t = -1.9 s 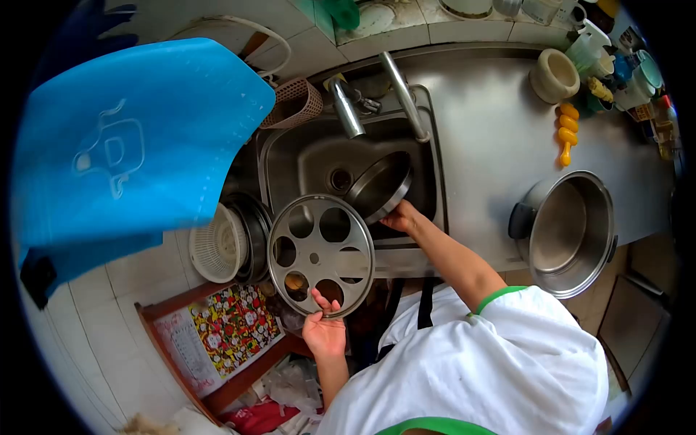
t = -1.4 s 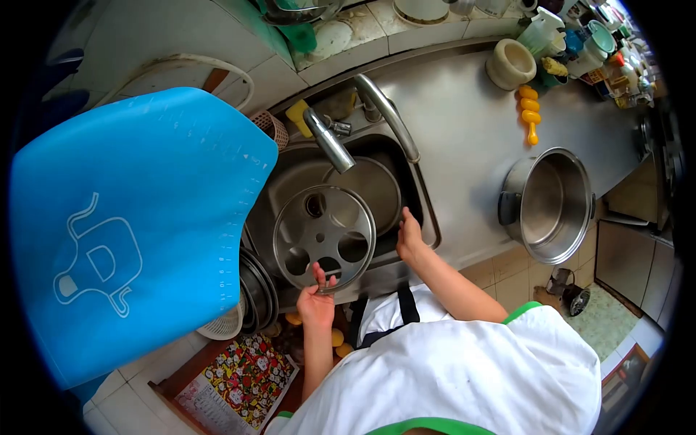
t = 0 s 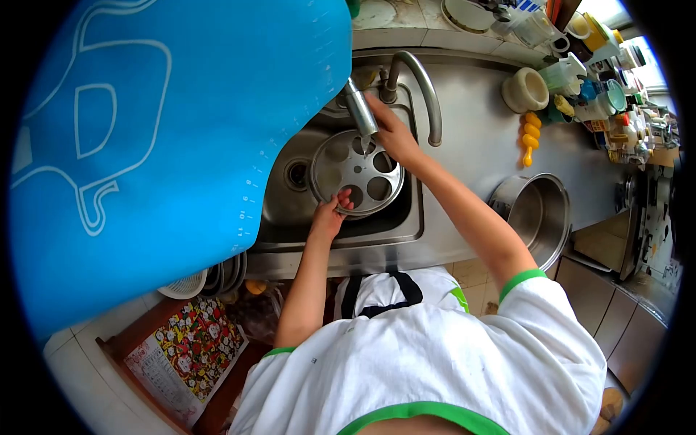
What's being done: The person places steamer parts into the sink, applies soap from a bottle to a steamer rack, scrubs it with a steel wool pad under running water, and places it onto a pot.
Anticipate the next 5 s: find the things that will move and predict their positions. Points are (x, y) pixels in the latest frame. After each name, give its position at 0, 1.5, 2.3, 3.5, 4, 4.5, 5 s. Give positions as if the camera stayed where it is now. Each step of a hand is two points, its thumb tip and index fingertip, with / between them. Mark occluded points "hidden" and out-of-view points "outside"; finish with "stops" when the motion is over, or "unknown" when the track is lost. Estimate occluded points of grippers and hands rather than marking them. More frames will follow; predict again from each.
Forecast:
round steel steamer rack with holes: (358, 171) (379, 218) (389, 204) (344, 207) (340, 190) (360, 183) (370, 192)
left hand: (334, 194)/(340, 190) (333, 229)/(344, 231) (347, 170)/(365, 176) (299, 235)/(310, 222) (300, 219)/(308, 207) (331, 226)/(337, 211) (296, 229)/(315, 214)
right hand: (377, 128)/(366, 100) (404, 166)/(399, 176) (409, 149)/(405, 157) (354, 159)/(352, 140) (366, 107)/(352, 103) (390, 174)/(383, 174) (421, 204)/(412, 185)

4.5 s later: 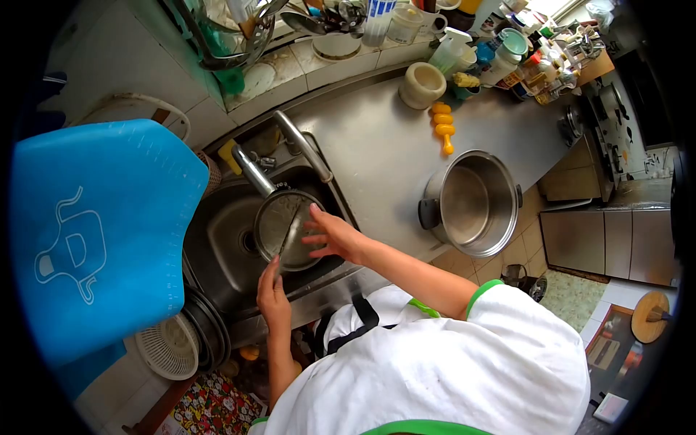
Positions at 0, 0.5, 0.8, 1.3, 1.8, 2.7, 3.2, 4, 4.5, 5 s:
round steel steamer rack with holes: (289, 234) (301, 239) (291, 252) (274, 266) (277, 259) (286, 261) (281, 252) (296, 235) (287, 243) (293, 242)
white soap bottle with blue cap: (377, 20) (377, 20) (377, 20) (377, 20) (415, 32) (341, 295) (368, 287) (306, 319) (315, 305) (319, 299)
left hand: (279, 277)/(279, 263) (253, 288)/(266, 271) (265, 280)/(267, 261) (270, 296)/(257, 276) (279, 296)/(264, 273) (287, 299)/(277, 272) (265, 288)/(264, 272) (255, 244)/(295, 230) (269, 270)/(269, 250) (283, 276)/(278, 255)
right hand: (309, 218)/(308, 219) (346, 233)/(335, 220) (338, 238)/(340, 220) (377, 23)/(410, 6) (420, 22)/(428, 15) (309, 281)/(325, 273) (339, 276)/(351, 260) (316, 328)/(293, 298) (323, 311)/(307, 276) (299, 283)/(312, 273)

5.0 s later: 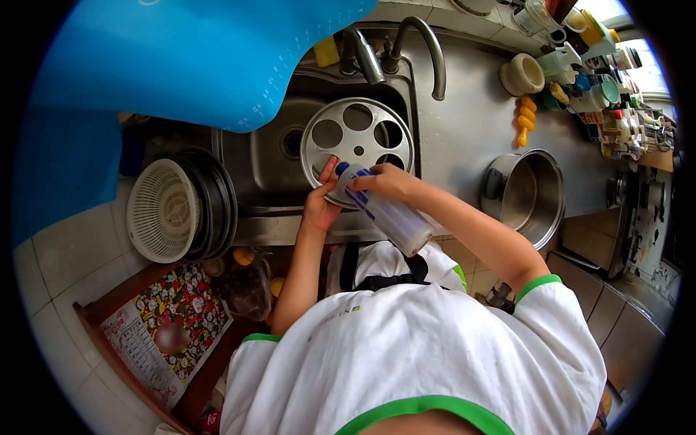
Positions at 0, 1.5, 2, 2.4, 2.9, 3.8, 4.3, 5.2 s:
round steel steamer rack with holes: (358, 150) (374, 148) (356, 159) (346, 161) (335, 173) (306, 180) (302, 189) (379, 197)
white soap bottle with blue cap: (385, 209) (436, 180) (567, 23) outside stops
steel wool pad: hidden hidden hidden hidden hidden hidden (276, 23) (382, 134)
left hand: (333, 180)/(334, 157) (344, 179)/(347, 163) (321, 180)/(326, 167) (327, 197)/(322, 175) (330, 211)/(314, 187) (300, 217)/(287, 194) (295, 227)/(281, 205) (340, 222)/(342, 185)
right hand: (359, 188)/(369, 186) (386, 165)/(386, 159) (542, 12)/(568, 19) (516, 2)/(537, 6) (373, 147)/(366, 123) (253, 47)/(257, 39) (252, 38)/(258, 26) (394, 135)/(387, 120)

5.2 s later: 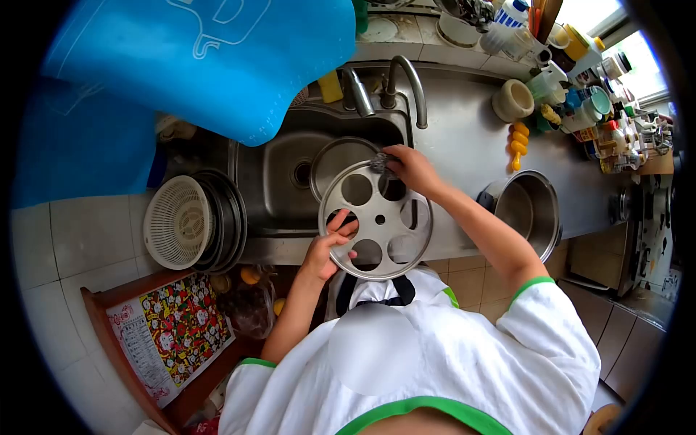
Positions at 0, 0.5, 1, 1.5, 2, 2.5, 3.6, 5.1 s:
round steel steamer rack with holes: (377, 220) (378, 217) (350, 190) (359, 185) (368, 191) (361, 189) (349, 178) (339, 181)
steel wool pad: (380, 164) (364, 164) (390, 158) (355, 179) (353, 159) (361, 166) (337, 183) (373, 176)
left hand: (342, 241)/(345, 209) (344, 226)/(353, 198) (322, 215)/(321, 187) (340, 212)/(333, 186) (349, 217)/(340, 191) (346, 216)/(338, 188) (337, 210)/(330, 186) (324, 211)/(306, 179)
right hand: (390, 165)/(384, 153) (373, 166)/(358, 160) (391, 158)/(391, 146) (365, 185)/(362, 175) (356, 165)/(354, 156) (367, 174)/(361, 165) (346, 197)/(341, 184) (374, 180)/(374, 169)

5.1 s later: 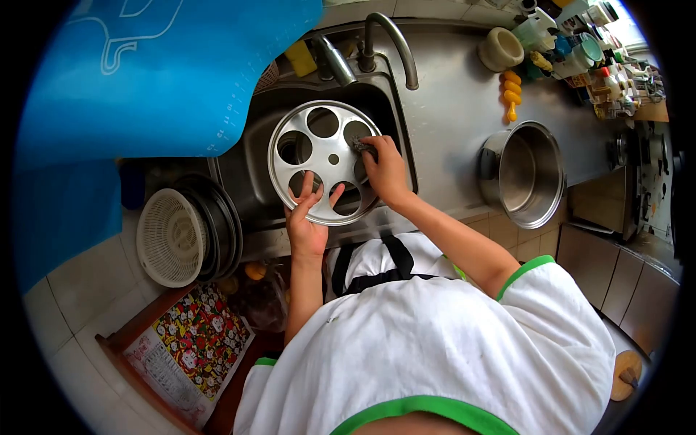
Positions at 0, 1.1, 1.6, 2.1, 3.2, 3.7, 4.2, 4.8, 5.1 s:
round steel steamer rack with holes: (328, 161) (323, 155) (304, 142) (323, 144) (326, 143) (341, 142) (322, 144) (325, 140) (335, 145)
steel wool pad: (364, 148) (368, 129) (346, 182) (335, 156) (339, 189) (313, 183) (361, 184) (357, 186) (363, 188)
left hand: (318, 197)/(292, 165) (313, 194)/(284, 164) (291, 176)/(266, 156) (303, 178)/(282, 157) (283, 169)/(303, 152) (290, 167)/(319, 151) (275, 167)/(285, 146) (283, 168)/(285, 148) (282, 171)/(294, 151)
right hand: (366, 152)/(364, 141) (370, 138)/(370, 129) (353, 183)/(350, 172) (353, 166)/(346, 155) (348, 196)/(338, 190) (326, 186)/(319, 179) (375, 188)/(364, 184) (367, 188)/(359, 181) (370, 190)/(360, 185)

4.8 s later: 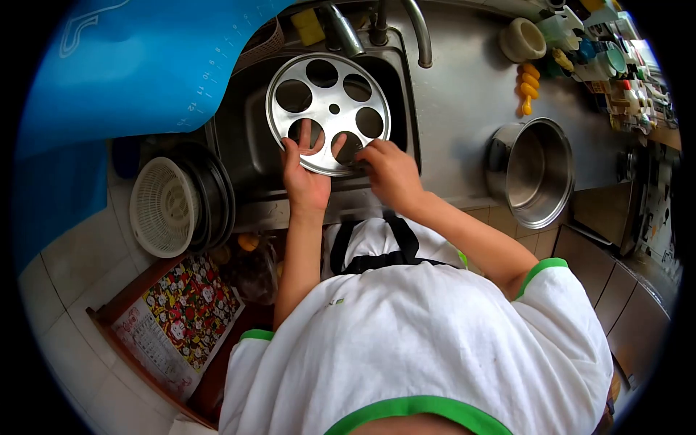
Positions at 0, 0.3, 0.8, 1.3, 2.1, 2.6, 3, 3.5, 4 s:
round steel steamer rack with holes: (331, 111) (341, 117) (333, 111) (335, 111) (337, 125) (333, 134) (326, 138) (334, 143) (352, 146)
steel wool pad: (360, 162) (366, 164) (340, 169) (379, 153) (390, 138) (389, 122) (382, 97) (386, 104) (373, 92)
left hand: (283, 137)/(287, 116) (282, 141)/(297, 120) (273, 136)/(288, 112) (274, 131)/(288, 110) (275, 147)/(288, 124) (274, 161)/(284, 139) (263, 166)/(274, 142) (272, 165)/(285, 142) (287, 167)/(297, 141)
right hand: (371, 165)/(363, 157) (373, 167)/(364, 161) (363, 176)/(353, 168) (390, 163)/(378, 154) (407, 142)/(395, 137) (391, 127)/(394, 118) (385, 104)/(386, 92) (388, 112)/(386, 100) (381, 107)/(375, 95)

